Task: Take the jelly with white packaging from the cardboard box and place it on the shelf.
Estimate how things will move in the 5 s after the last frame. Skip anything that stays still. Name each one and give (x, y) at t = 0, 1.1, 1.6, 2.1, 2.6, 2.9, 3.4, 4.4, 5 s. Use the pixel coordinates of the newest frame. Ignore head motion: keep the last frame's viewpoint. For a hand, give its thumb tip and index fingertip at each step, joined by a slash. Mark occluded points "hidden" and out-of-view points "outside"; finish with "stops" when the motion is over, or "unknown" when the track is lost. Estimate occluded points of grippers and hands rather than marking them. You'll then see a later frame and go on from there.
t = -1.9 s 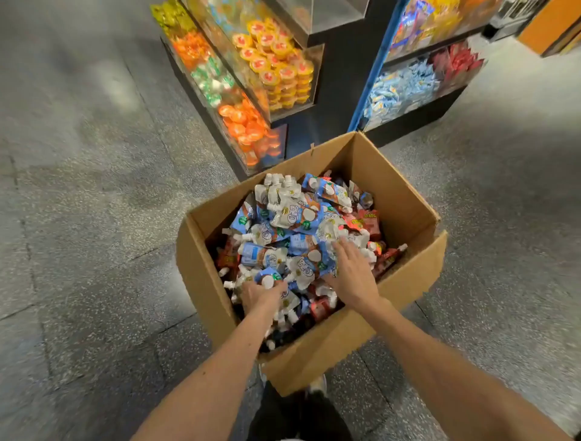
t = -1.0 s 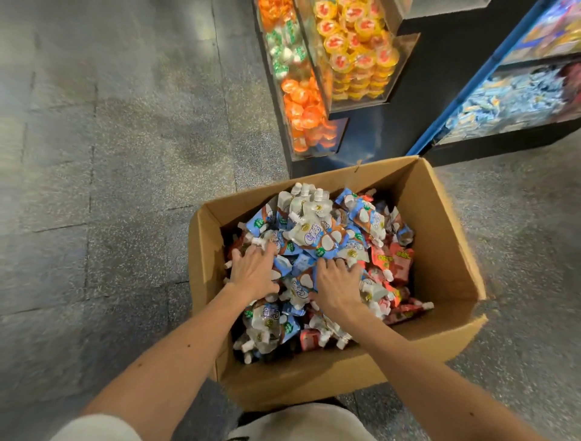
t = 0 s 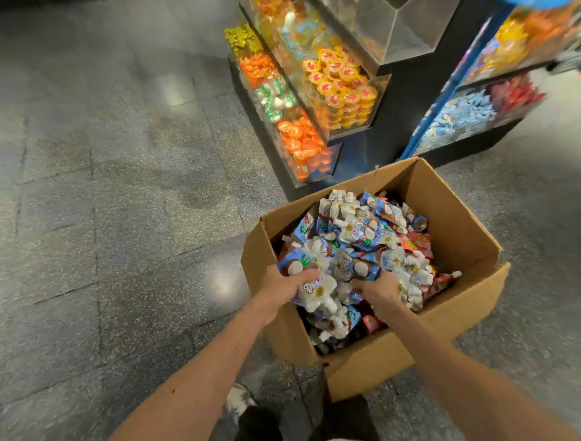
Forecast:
bunch of white and blue jelly pouches: (309, 280) (185, 0) outside outside outside outside outside outside (399, 19)
small bunch of white and blue jelly pouches: (356, 268) outside outside outside outside outside (379, 15) hidden hidden
left hand: (320, 274)/(306, 271) outside outside outside outside outside outside outside outside
right hand: (350, 285)/(358, 274) (230, 6)/outside outside outside outside (378, 1)/outside (372, 16)/(374, 22) outside (404, 22)/(410, 29)

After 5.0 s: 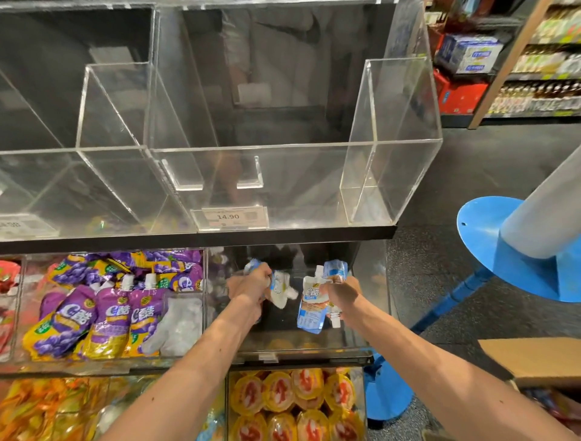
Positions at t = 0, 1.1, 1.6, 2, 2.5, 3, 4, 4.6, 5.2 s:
left hand: (270, 270)/(258, 275) (307, 332)/(307, 289) (320, 317)/(301, 290) (310, 290)/(299, 281) (315, 292)/(314, 286) (302, 287)/(307, 291) outside outside outside
right hand: (321, 292)/(326, 285) (311, 289)/(315, 286) (332, 285)/(332, 276) (316, 274)/(314, 247) (328, 293)/(333, 292) (320, 296)/(321, 289) outside outside outside

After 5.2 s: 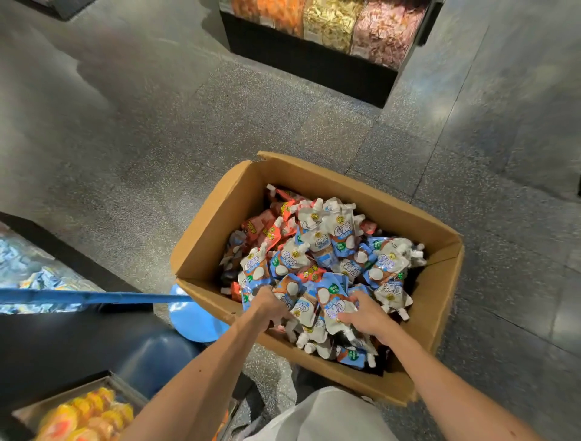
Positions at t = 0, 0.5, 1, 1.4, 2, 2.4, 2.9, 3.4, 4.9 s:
bunch of white and blue jelly pouches: (295, 300) (275, 274) (186, 265) outside outside outside outside outside outside
small bunch of white and blue jelly pouches: (336, 305) (347, 290) (250, 273) outside hidden hidden hidden hidden outside
left hand: (295, 316)/(279, 302) (273, 296)/(268, 277) (201, 291)/(201, 267) outside outside outside unknown
right hand: (338, 314)/(347, 302) (349, 294)/(358, 284) (275, 249)/(269, 248) outside outside outside unknown

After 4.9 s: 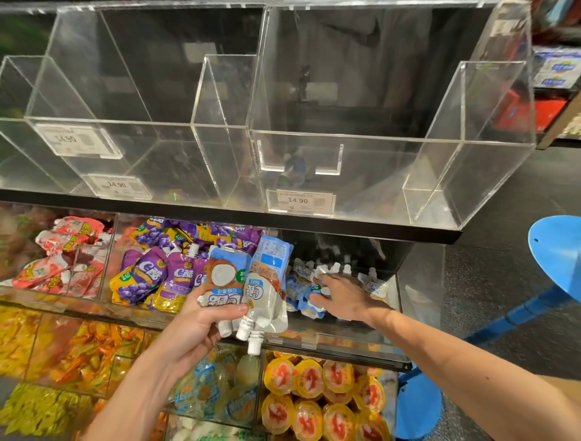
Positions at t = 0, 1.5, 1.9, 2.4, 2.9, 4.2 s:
bunch of white and blue jelly pouches: (248, 286) (352, 293) (357, 302) (369, 305) (368, 303) (364, 305)
small bunch of white and blue jelly pouches: (310, 298) (331, 290) stops
left hand: (252, 319)/(242, 284) (323, 316)/(324, 279) (338, 337)/(345, 290) (295, 318)/(323, 308) (306, 301)/(313, 296) (305, 318)/(305, 312)
right hand: (311, 293)/(319, 274) (377, 285)/(374, 285) (357, 277)/(356, 279) (363, 285)/(364, 283) (356, 283)/(360, 279) (372, 283)/(368, 273)

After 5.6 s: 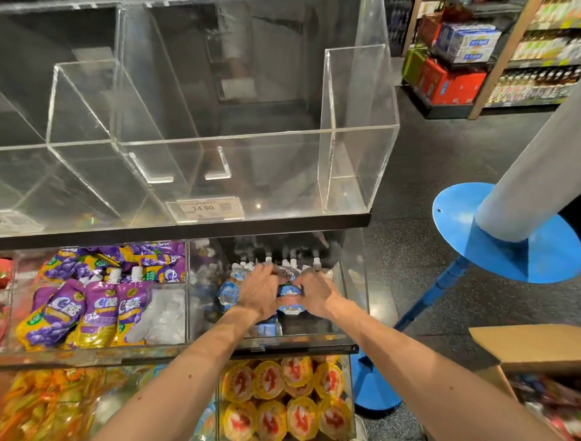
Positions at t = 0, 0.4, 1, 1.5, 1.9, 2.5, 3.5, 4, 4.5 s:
stack of white and blue jelly pouches: hidden hidden hidden outside outside outside outside (378, 369) (326, 358)
left hand: (298, 300)/(286, 277) (283, 279)/(284, 261) outside outside outside outside outside (377, 342)/(392, 372) (330, 322)/(330, 332)
right hand: (284, 298)/(296, 295) (296, 287)/(292, 270) outside outside outside outside outside (389, 350)/(401, 378) (321, 340)/(314, 329)

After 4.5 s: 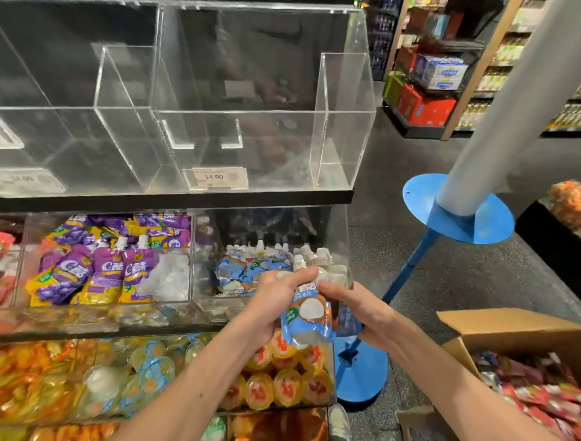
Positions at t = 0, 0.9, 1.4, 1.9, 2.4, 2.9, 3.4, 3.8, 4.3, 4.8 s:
stack of white and blue jelly pouches: (313, 305) (362, 257) (361, 261) (313, 260) (327, 243) (350, 244) (340, 247) (347, 243) (340, 253) (314, 267)
white and blue jelly pouch: hidden hidden hidden hidden (261, 250) (302, 276) (300, 273) (300, 273) (300, 273) hidden
white and blue jelly pouch: hidden hidden hidden hidden hidden hidden hidden (303, 260) (284, 282) hidden
left hand: (318, 271)/(317, 284) (296, 245)/(294, 247) (294, 246)/(288, 236) (292, 235)/(302, 253) (268, 258)/(264, 244) (298, 290)/(300, 275) (315, 240)/(320, 259) (301, 267)/(295, 255) (288, 297)/(285, 288) (297, 297)/(296, 259)
right hand: (311, 280)/(304, 281) (359, 244)/(344, 246) (355, 250)/(341, 250) (305, 248)/(301, 246) (305, 242)/(305, 242) (330, 243)/(331, 241) (320, 247)/(323, 244) (322, 235)/(326, 236) (320, 244)/(323, 243) (301, 249)/(302, 256)

